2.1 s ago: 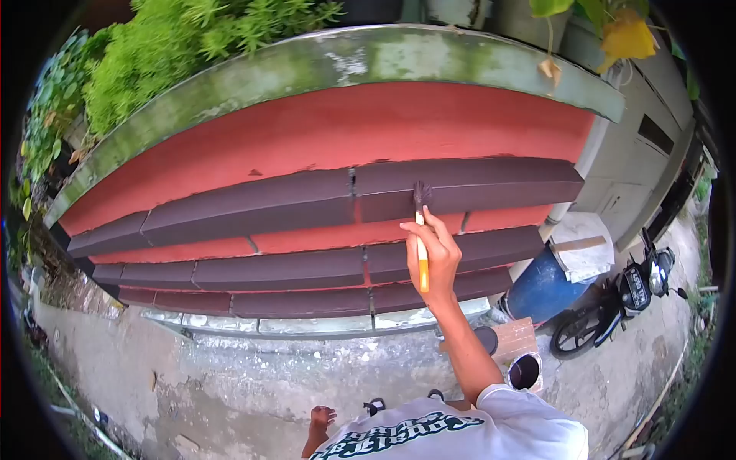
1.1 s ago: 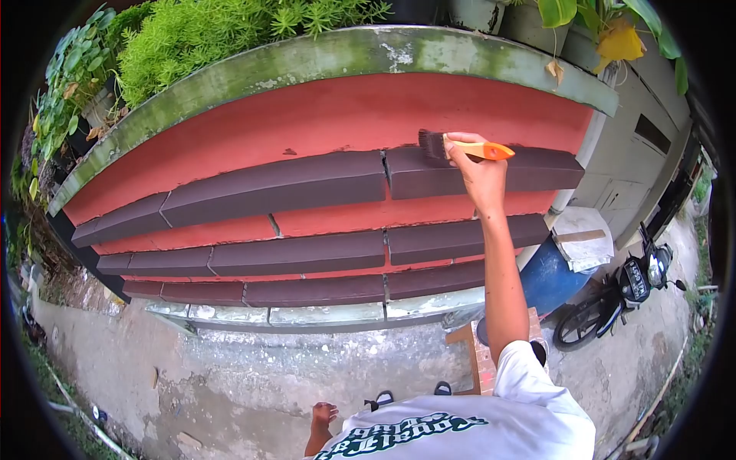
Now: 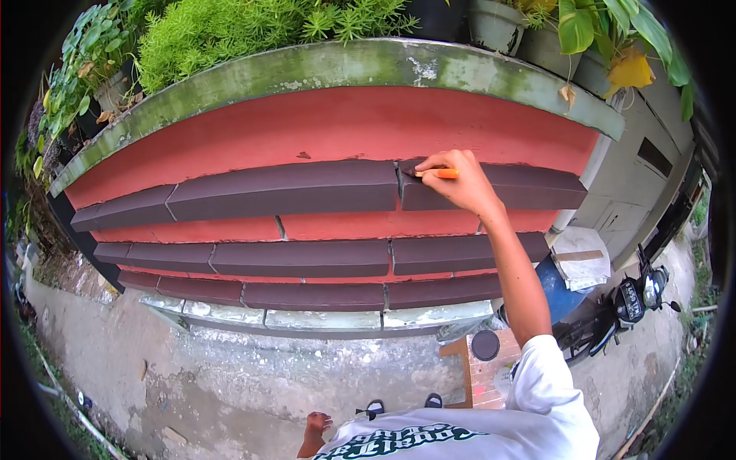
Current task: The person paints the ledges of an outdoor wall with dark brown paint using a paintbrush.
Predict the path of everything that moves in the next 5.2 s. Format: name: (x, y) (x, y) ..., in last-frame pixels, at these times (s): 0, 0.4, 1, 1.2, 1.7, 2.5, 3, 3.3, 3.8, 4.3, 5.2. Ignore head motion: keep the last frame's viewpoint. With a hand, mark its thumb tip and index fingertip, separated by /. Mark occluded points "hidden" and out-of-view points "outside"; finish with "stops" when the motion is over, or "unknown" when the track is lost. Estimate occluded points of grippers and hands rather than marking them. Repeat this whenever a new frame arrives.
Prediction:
paintbrush with orange-tipped handle: (431, 172) (431, 176) (464, 172) (445, 174) (431, 170) (438, 140) (492, 140) (478, 143) (524, 148) (469, 137) (525, 145)
left hand: (325, 414)/(324, 413) (327, 413)/(326, 411) (327, 408)/(327, 406) (327, 410)/(327, 408) (328, 410)/(327, 408) (327, 413)/(326, 411) (329, 406)/(330, 405) (337, 410)/(336, 409) (354, 406)/(355, 406) (371, 404)/(368, 403) (398, 388)/(396, 386)
right hand: (429, 173)/(425, 166) (427, 175)/(426, 170) (458, 173)/(455, 170) (442, 173)/(438, 168) (428, 167)/(425, 164) (422, 141)/(433, 145) (482, 141)/(485, 149) (475, 149)/(481, 152) (516, 148)/(518, 159) (463, 141)/(469, 151) (520, 143)/(522, 157)

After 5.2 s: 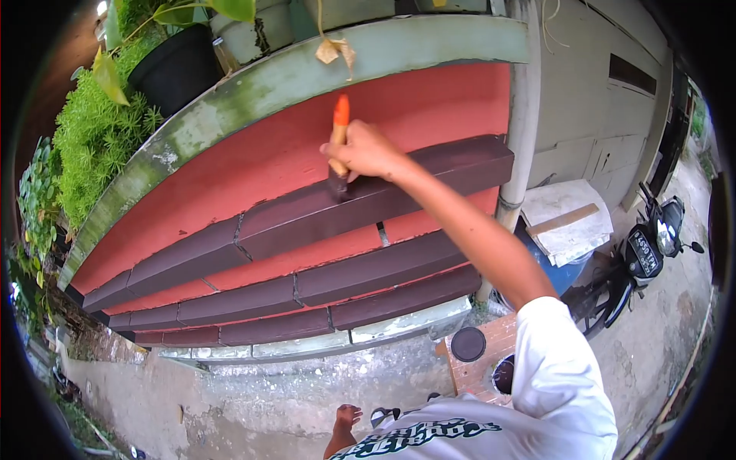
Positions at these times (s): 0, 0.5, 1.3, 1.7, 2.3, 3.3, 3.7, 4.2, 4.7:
paintbrush with orange-tipped handle: (338, 146) (472, 112) (448, 122) (432, 134) (398, 142) (516, 417) (536, 390) (517, 375) (503, 368)
left hand: (356, 408)/(355, 406) (354, 405)/(354, 404) (361, 413)/(363, 412) (361, 417)/(363, 416) (337, 422)/(339, 421) (362, 423)/(362, 420) (386, 431)/(385, 429) outside outside
right hand: (324, 150)/(340, 163) (473, 116)/(474, 118) (442, 120)/(447, 119) (417, 128)/(425, 140) (390, 144)/(401, 145) (513, 408)/(515, 412) (533, 385)/(532, 386) (514, 370)/(514, 369) (497, 366)/(501, 364)

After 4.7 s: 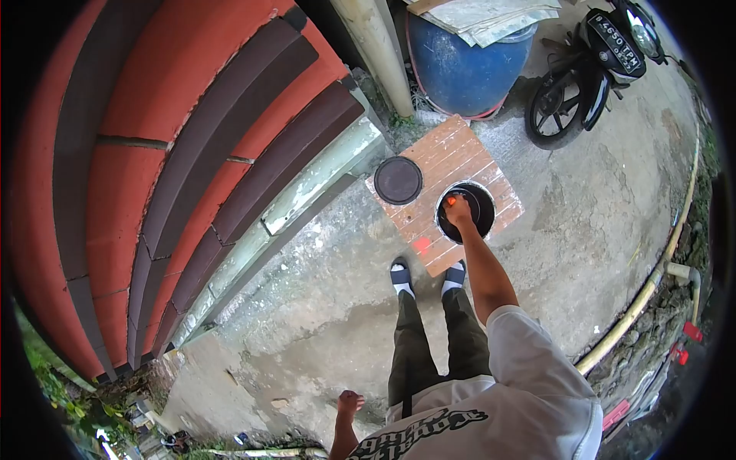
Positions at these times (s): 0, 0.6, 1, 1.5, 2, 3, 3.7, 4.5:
paintbrush with orange-tipped handle: (453, 204) (513, 225) (279, 153) (31, 293) (37, 281) (22, 225) hidden hidden
left hand: (358, 393)/(357, 393) (354, 369)/(354, 368) (340, 370)/(342, 367) (286, 347)/(285, 346) (268, 341)/(269, 339) (266, 323)/(265, 320) (266, 304)/(266, 301) (268, 302)/(267, 299)
right hand: (443, 203)/(449, 198) (516, 228)/(516, 216) (262, 142)/(287, 126) (30, 295)/(30, 287) (36, 281)/(35, 277) unknown

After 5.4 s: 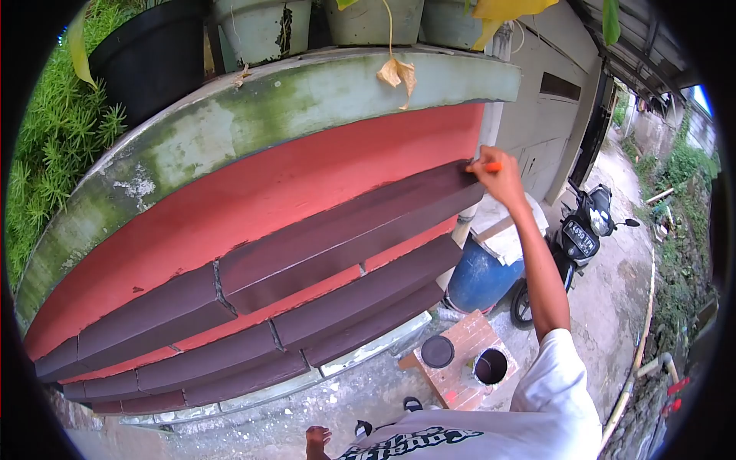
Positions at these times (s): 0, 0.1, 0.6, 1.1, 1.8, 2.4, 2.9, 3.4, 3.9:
paintbrush with orange-tipped handle: (482, 168) (470, 175) (490, 162) (487, 185) (458, 154) (444, 152) (432, 149) (356, 173) (411, 156)
left hand: (322, 427)/(321, 425) (325, 427)/(322, 425) (326, 430)/(323, 427) (326, 428)/(323, 425) (320, 437)/(316, 435) (311, 444)/(311, 442) (308, 447)/(306, 445) (315, 451)/(311, 449) (331, 450)/(327, 448)
right hand: (476, 162)/(485, 166) (467, 168)/(477, 172) (485, 157)/(495, 165) (484, 181)/(496, 184) (446, 165)/(465, 167) (439, 161)/(447, 157) (419, 167)/(434, 169) (337, 185)/(358, 191) (419, 167)/(404, 147)

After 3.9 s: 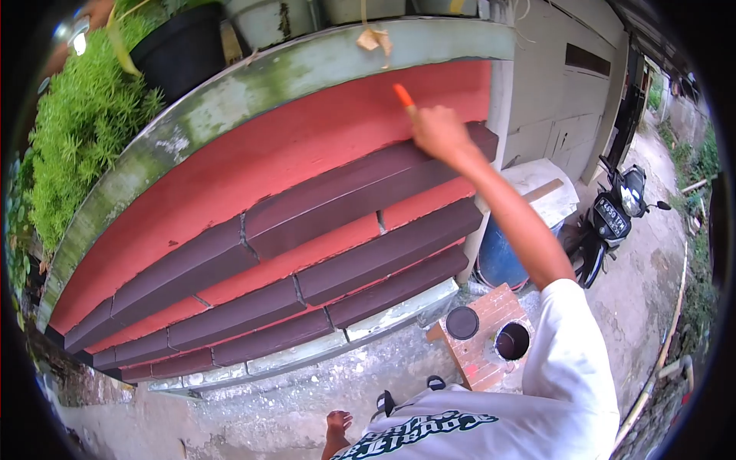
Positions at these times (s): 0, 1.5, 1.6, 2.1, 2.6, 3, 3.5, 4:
paintbrush with orange-tipped handle: (414, 115) (415, 108) (374, 126) (391, 121) (248, 183) (259, 178) (278, 159) (250, 177)
left hand: (345, 412)/(341, 410) (345, 407)/(346, 406) (338, 411)/(341, 410) (317, 404)/(318, 403) (296, 414)/(298, 415) (308, 442)/(307, 441) (313, 437)/(314, 436) (316, 436)/(319, 436)
right hand: (421, 124)/(408, 107) (414, 115)/(423, 112) (376, 136)/(385, 130) (380, 134)/(397, 135) (230, 193)/(253, 193) (257, 188)/(271, 183) (275, 174)/(291, 166) (240, 190)/(262, 185)

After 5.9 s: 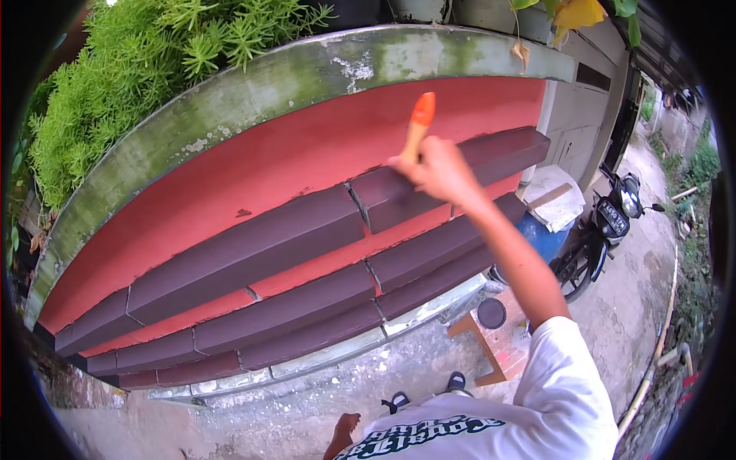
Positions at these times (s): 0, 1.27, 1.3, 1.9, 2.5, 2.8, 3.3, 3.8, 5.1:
paintbrush with orange-tipped handle: (412, 146) (483, 141) (495, 139) (476, 146) (400, 138) (470, 124) (373, 154) (372, 145) (479, 119)
left hand: (359, 415)/(359, 422) (359, 411)/(360, 417) (359, 411)/(361, 418) (355, 413)/(358, 419) (357, 419)/(360, 425) (357, 417)/(360, 424) (356, 420)/(359, 426) (356, 424)/(359, 429) (409, 394)/(414, 396)
right hand: (394, 162)/(416, 169) (468, 146)/(483, 154) (482, 143)/(498, 150) (458, 149)/(476, 161) (384, 147)/(403, 155) (465, 127)/(478, 128) (356, 164)/(380, 172) (372, 156)/(379, 147) (486, 129)/(480, 124)

